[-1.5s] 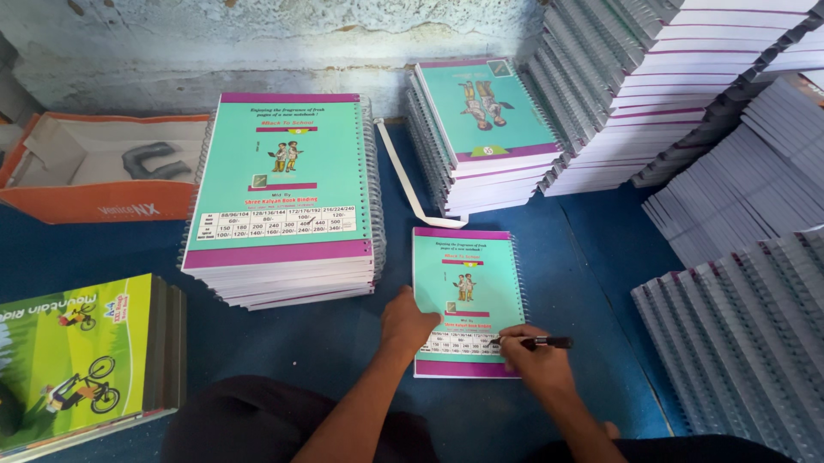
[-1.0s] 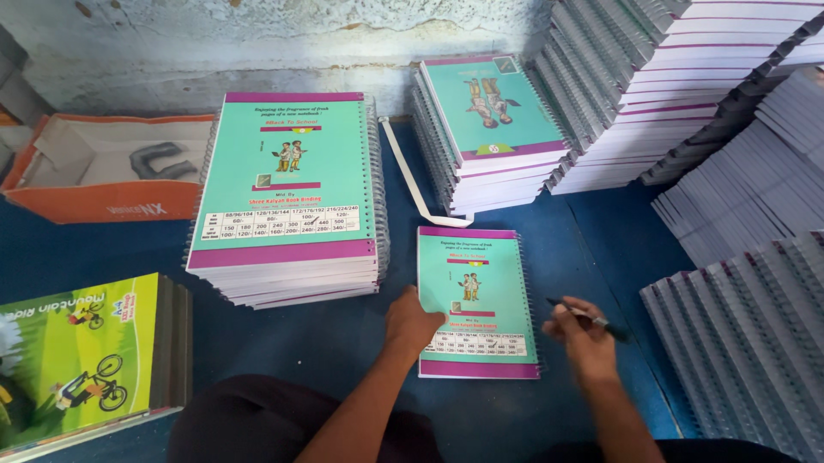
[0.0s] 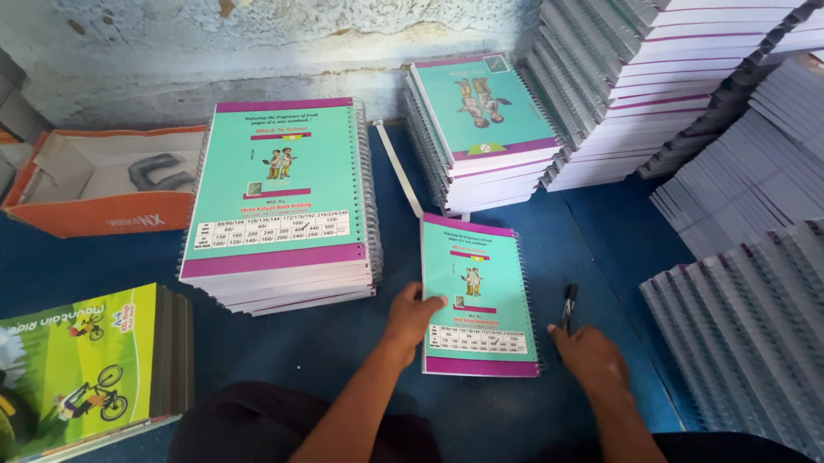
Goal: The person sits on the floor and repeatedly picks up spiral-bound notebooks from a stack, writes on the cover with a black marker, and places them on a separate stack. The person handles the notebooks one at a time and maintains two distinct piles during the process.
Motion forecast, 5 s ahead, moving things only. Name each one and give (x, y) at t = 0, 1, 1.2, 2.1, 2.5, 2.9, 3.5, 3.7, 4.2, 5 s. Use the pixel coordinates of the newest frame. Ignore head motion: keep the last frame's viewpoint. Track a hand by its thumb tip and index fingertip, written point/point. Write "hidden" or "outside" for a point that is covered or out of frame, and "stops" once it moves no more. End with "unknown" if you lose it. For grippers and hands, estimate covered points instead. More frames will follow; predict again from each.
black marker: (568, 313) (555, 337) stops
teal spiral notebook with purple bands: (476, 296) (490, 307) (485, 315) (557, 250) (473, 157) (328, 138) (273, 163) (273, 165) (271, 168) (270, 162)
left hand: (444, 299)/(440, 294) (481, 285)/(485, 265) (481, 288)/(495, 271) (437, 206)/(379, 141) (368, 181)/(365, 179) (255, 124)/(254, 123) (212, 154)/(211, 158) (216, 157)/(209, 163) (214, 159)/(206, 163) (260, 149)/(250, 127)
right hand: (551, 330)/(574, 348) (518, 293)/(503, 243) (520, 303)/(509, 265) (597, 248)/(580, 216) (534, 146)/(522, 124) (388, 127)/(388, 124) (330, 170)/(339, 168) (332, 174)/(342, 171) (327, 180)/(354, 184) (435, 193)/(447, 190)

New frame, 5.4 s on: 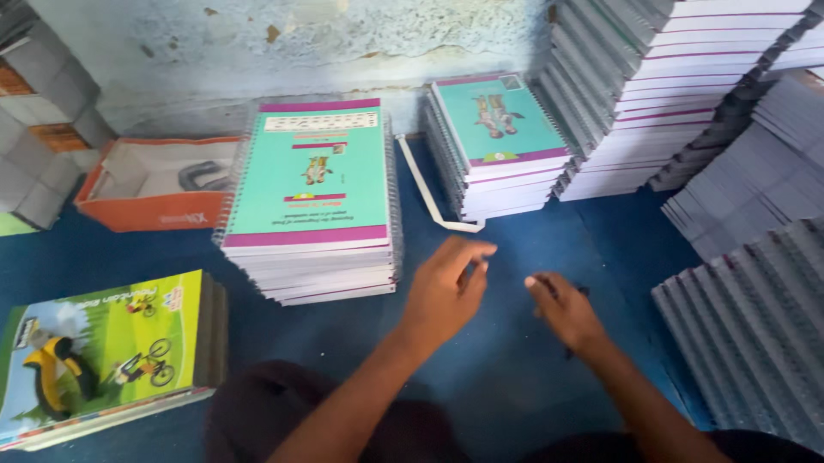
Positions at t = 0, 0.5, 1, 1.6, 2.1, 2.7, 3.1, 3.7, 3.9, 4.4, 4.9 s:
black marker: (577, 322) (587, 316) (589, 313) (605, 313) stops
teal spiral notebook with purple bands: (497, 120) (497, 120) (497, 120) (497, 120) (497, 120) (497, 120) (504, 113) (515, 127) (530, 138) (532, 136) (563, 170)
left hand: (482, 269)/(488, 250) (463, 300)/(463, 279) (465, 299)/(464, 279) (471, 297)/(468, 278) (470, 297)/(465, 280) (471, 297)/(465, 281) (469, 295)/(465, 282) (468, 294)/(464, 283) (468, 294)/(464, 283) (468, 296)/(465, 285) (473, 295)/(469, 280)
right hand: (528, 283)/(537, 282) (566, 316)/(587, 318) (580, 324)/(594, 331) (595, 317)/(612, 334) (585, 191)/(585, 212) (590, 131)/(574, 160) (583, 125)/(576, 144) (575, 164)/(577, 169) (595, 174)/(592, 177) (548, 173)/(542, 176) (599, 209)/(590, 207)

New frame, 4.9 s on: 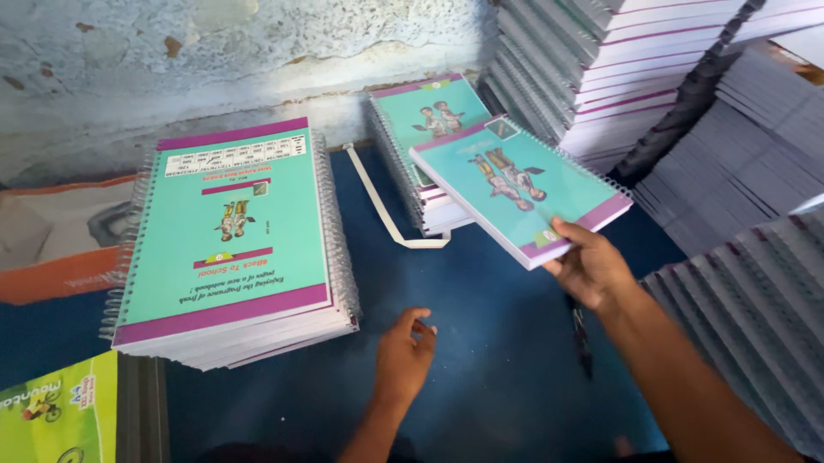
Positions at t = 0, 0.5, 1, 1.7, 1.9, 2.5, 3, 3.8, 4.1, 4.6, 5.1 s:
black marker: (581, 337) (581, 337) (581, 337) (581, 337) (581, 337) (581, 337) (581, 337) (584, 321) (560, 336) (561, 366) (551, 372)
teal spiral notebook with purple bands: (515, 184) (538, 257) (515, 305) (549, 302) (512, 296) (474, 328) stops
left hand: (433, 328)/(427, 311) (510, 338)/(512, 292) (506, 336)/(522, 320) (516, 299)/(488, 267) (497, 294)/(467, 266) (446, 316)/(432, 304) (442, 324)/(430, 307) (441, 323)/(421, 312) (441, 325)/(423, 315) stops
right hand: (557, 220)/(548, 215) (619, 290)/(598, 283) (593, 302)/(568, 302) (560, 328)/(548, 298) (553, 331)/(537, 293) (528, 344)/(528, 319) (537, 335)/(545, 319) (572, 331)/(585, 339) (544, 340)/(547, 343) (532, 361)/(522, 359) (526, 372)/(512, 369)

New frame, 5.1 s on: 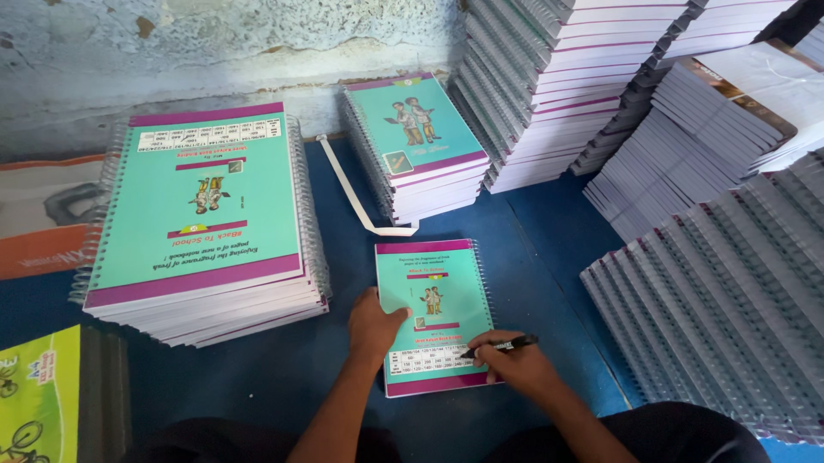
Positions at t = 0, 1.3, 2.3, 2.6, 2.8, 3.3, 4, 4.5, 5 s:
black marker: (502, 346) (542, 313) (533, 317) stops
teal spiral notebook with purple bands: (435, 313) (435, 313) (437, 313) (436, 315) (434, 317) (435, 321) (433, 318) (437, 320) (457, 272)
left hand: (407, 312)/(387, 296) (407, 312)/(388, 298) (399, 301)/(395, 297) (399, 311)/(390, 301) (399, 314)/(386, 306) (398, 316)/(383, 311) (396, 332)/(383, 308) (398, 331)/(387, 303) (411, 279)/(398, 249)
right hand: (482, 350)/(470, 348) (510, 314)/(508, 317) (511, 323)/(530, 334) (479, 332)/(504, 318) (476, 332)/(503, 320) (472, 334)/(499, 321) (469, 336)/(492, 326) (481, 334)/(486, 334) (514, 286)/(513, 282)

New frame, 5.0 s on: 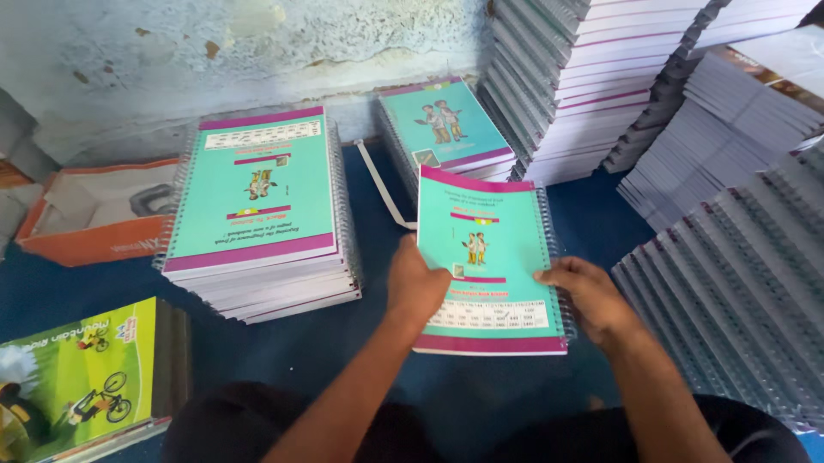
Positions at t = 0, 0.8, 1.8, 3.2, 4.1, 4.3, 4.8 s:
teal spiral notebook with purple bands: (484, 260) (301, 155) (240, 176) (253, 174) stops
left hand: (441, 267)/(430, 239) (254, 163)/(257, 145) (198, 188)/(179, 178) (433, 257)/(426, 250) (414, 165)/(410, 184) (417, 161)/(413, 175) (424, 165)/(420, 173)
right hand: (540, 275)/(540, 273) (370, 158)/(379, 161) (303, 181)/(327, 191) (465, 264)/(474, 284) (476, 280)/(478, 288) stops

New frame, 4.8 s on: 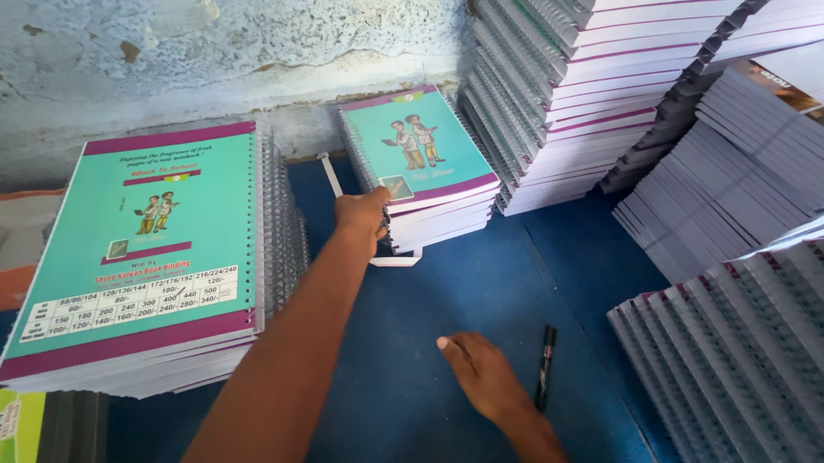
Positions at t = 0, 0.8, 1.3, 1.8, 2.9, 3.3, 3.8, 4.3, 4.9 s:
teal spiral notebook with purple bands: (416, 145) (413, 218) (432, 262) (467, 273) (431, 317) (404, 359) (410, 371) (439, 351) (425, 362)
left hand: (390, 195)/(386, 202) (399, 284)/(394, 285) (414, 346)/(416, 334) (394, 352)/(386, 356) (390, 330)/(425, 320) (403, 335)/(414, 339) (405, 376)/(408, 343) (409, 376)/(415, 341) (389, 373)/(395, 348)
right hand: (443, 343)/(447, 345) (474, 308)/(457, 309) (475, 304)/(463, 300) (512, 323)/(510, 314) (498, 395)/(480, 334) (475, 428)/(433, 369) outside/(438, 375) (491, 354)/(500, 345) (484, 363)/(495, 351)

